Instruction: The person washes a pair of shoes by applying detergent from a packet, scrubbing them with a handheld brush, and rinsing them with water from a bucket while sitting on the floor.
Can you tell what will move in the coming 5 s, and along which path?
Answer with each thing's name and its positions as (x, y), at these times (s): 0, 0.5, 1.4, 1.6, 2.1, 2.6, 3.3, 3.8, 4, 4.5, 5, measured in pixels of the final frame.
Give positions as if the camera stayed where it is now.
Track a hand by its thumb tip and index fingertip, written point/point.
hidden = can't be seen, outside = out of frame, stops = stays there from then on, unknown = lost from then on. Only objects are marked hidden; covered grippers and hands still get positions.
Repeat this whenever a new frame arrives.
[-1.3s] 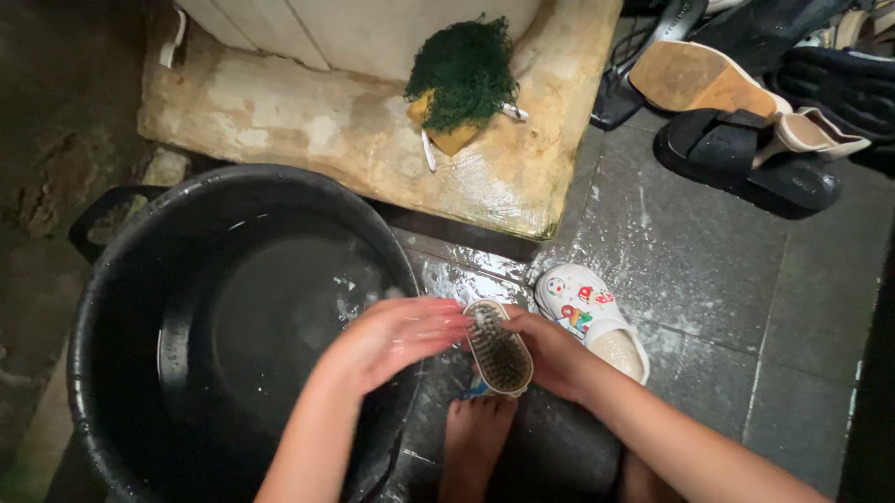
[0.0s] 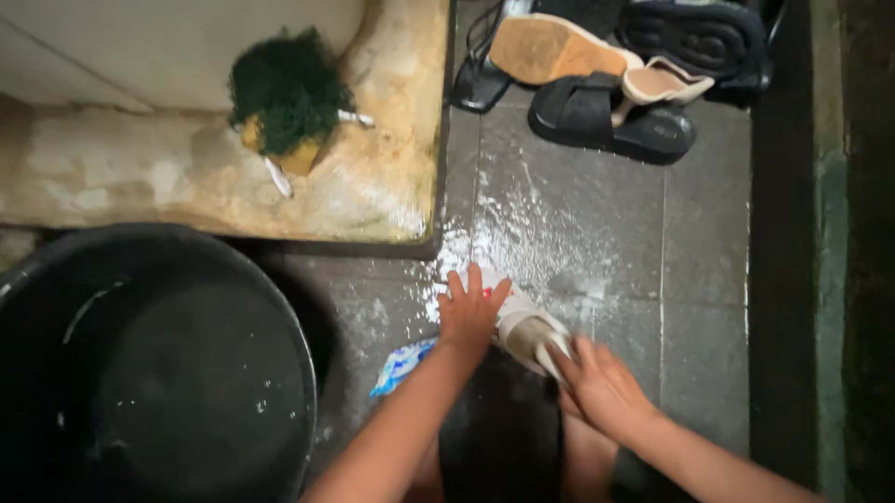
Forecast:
white scrub brush: (557, 361) (554, 345) (567, 325) (541, 337) (549, 345) (572, 337) (537, 341) (542, 343) (590, 316) (577, 320) (576, 305)
left hand: (482, 320)/(504, 278) (485, 315)/(504, 282) (486, 333)/(494, 283) (483, 327)/(492, 284) (485, 326)/(494, 285) (487, 339)/(489, 284) (492, 339)/(491, 284) (498, 342)/(486, 287) (502, 343)/(485, 290) (489, 324)/(489, 296) (507, 354)/(480, 304)
right hand: (563, 390)/(541, 336) (565, 384)/(539, 335) (580, 364)/(554, 314) (542, 369)/(522, 323) (564, 375)/(540, 319) (574, 378)/(549, 320) (541, 372)/(538, 316) (540, 371)/(541, 318) (590, 352)/(577, 296) (580, 359)/(579, 310) (556, 329)/(567, 278)

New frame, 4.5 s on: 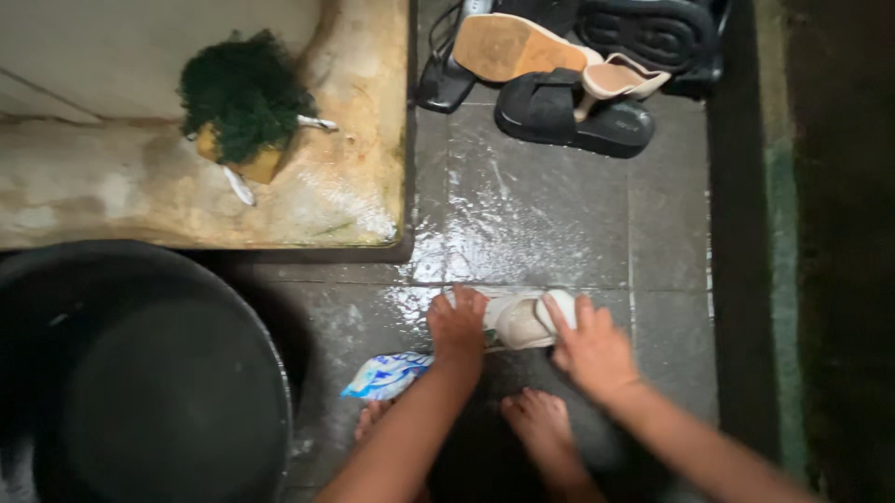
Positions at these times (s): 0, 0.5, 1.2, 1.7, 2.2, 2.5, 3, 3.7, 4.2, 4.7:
white scrub brush: (558, 314) (555, 300) (532, 287) (531, 307) (527, 321) (530, 318) (522, 315) (564, 307) (573, 303) (560, 310)
left hand: (472, 322)/(471, 295) (492, 352)/(463, 304) (494, 357)/(455, 305) (489, 360)/(456, 307) (490, 357)/(463, 303) (491, 357)/(468, 301) (483, 349)/(464, 299) (480, 353)/(457, 297) (476, 358)/(457, 297) (471, 355)/(456, 294)
right hand: (562, 352)/(559, 304) (537, 324)/(546, 274) (526, 318)/(520, 267) (530, 339)/(526, 290) (533, 335)/(522, 315) (547, 338)/(517, 323) (537, 340)/(513, 329) (577, 333)/(534, 306) (591, 342)/(546, 302) (583, 350)/(536, 311)

